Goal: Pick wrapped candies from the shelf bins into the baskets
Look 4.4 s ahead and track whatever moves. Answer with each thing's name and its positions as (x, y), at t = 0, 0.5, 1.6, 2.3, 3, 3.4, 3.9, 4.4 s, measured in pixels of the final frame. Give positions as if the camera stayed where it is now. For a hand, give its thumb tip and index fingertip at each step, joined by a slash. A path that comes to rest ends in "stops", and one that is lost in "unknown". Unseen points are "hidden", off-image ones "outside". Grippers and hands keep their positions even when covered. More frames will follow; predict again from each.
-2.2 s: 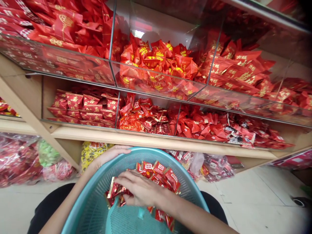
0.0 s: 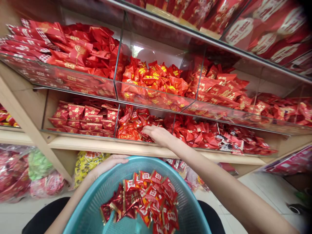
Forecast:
teal plastic basket: (137, 203) (137, 203) (134, 209) (133, 212) (134, 212) (134, 208) (136, 205) (137, 206)
dark red gold-edged candy: hidden hidden (149, 169) (147, 176) (139, 183) (108, 201) stops
right hand: (151, 133)/(142, 133) (152, 137)/(141, 128) (154, 171)/(154, 155) (150, 174)/(146, 167) (134, 195)/(133, 173) (110, 198)/(105, 197) (141, 145)/(133, 142) (149, 138)/(142, 131)

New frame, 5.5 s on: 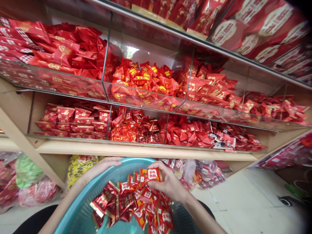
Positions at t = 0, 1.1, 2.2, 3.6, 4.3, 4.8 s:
teal plastic basket: (124, 203) hidden (125, 210) (127, 201) (130, 204) (129, 206)
red-orange candy with white label: (151, 175) (150, 188) (150, 191) (142, 190) stops
right hand: (150, 185)/(150, 170) (155, 194)/(151, 171) (158, 185)/(162, 190) (146, 182)/(152, 183) (153, 139)/(148, 135) (149, 153)/(145, 136)

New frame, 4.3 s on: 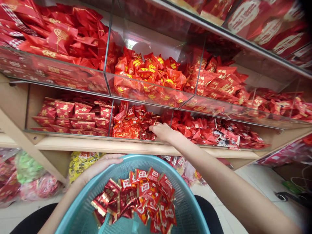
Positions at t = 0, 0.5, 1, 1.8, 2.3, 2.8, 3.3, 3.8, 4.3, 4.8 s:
teal plastic basket: (133, 201) (133, 204) (132, 206) (132, 209) (131, 211) (132, 212) (132, 211) (131, 206) stops
dark red gold-edged candy: hidden (149, 141) (145, 177) (130, 197) (134, 198) outside outside stops
right hand: (156, 136)/(151, 131) (154, 150)/(149, 133) (152, 185)/(147, 161) (131, 211)/(131, 186) (134, 212)/(132, 191) outside/(112, 233) outside/(112, 227) (123, 189)/(121, 175) (146, 139)/(143, 132) (147, 138)/(144, 131)

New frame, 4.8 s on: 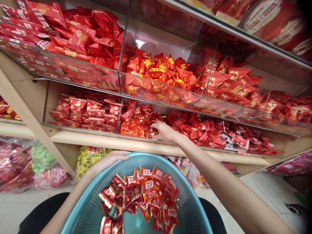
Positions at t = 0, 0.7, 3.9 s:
right hand: (153, 137)/(150, 129) (139, 212)/(140, 217) (162, 156)/(163, 160)

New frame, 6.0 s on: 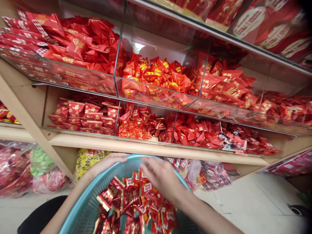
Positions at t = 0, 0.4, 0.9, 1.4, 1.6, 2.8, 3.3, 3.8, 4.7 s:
teal plastic basket: (132, 201) (133, 203) (133, 203) (134, 200) (134, 199) (131, 210) (132, 210) (133, 212) (134, 201)
dark red candy with gold lettering: hidden hidden hidden (155, 133) (157, 131) (138, 205) (122, 226) (123, 224) (118, 227)
right hand: (143, 166)/(139, 160) (164, 130)/(161, 130) (161, 132)/(160, 133) (164, 135)/(159, 137) (162, 132)/(160, 132) (144, 199)/(145, 204) (126, 232)/(126, 226) outside/(136, 233) outside/(136, 233)

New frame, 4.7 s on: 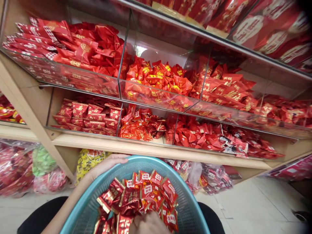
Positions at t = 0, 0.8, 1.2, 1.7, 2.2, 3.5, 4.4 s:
teal plastic basket: (135, 202) (134, 200) (134, 202) (133, 208) (133, 213) (134, 207) (133, 201)
dark red candy with gold lettering: hidden hidden hidden (148, 151) (128, 220) (127, 227) (126, 224)
right hand: outside (149, 129)/(147, 129) (154, 124)/(152, 126) (159, 148)/(162, 151) (134, 222)/(141, 219) (125, 213)/(134, 224) (157, 131)/(156, 134)

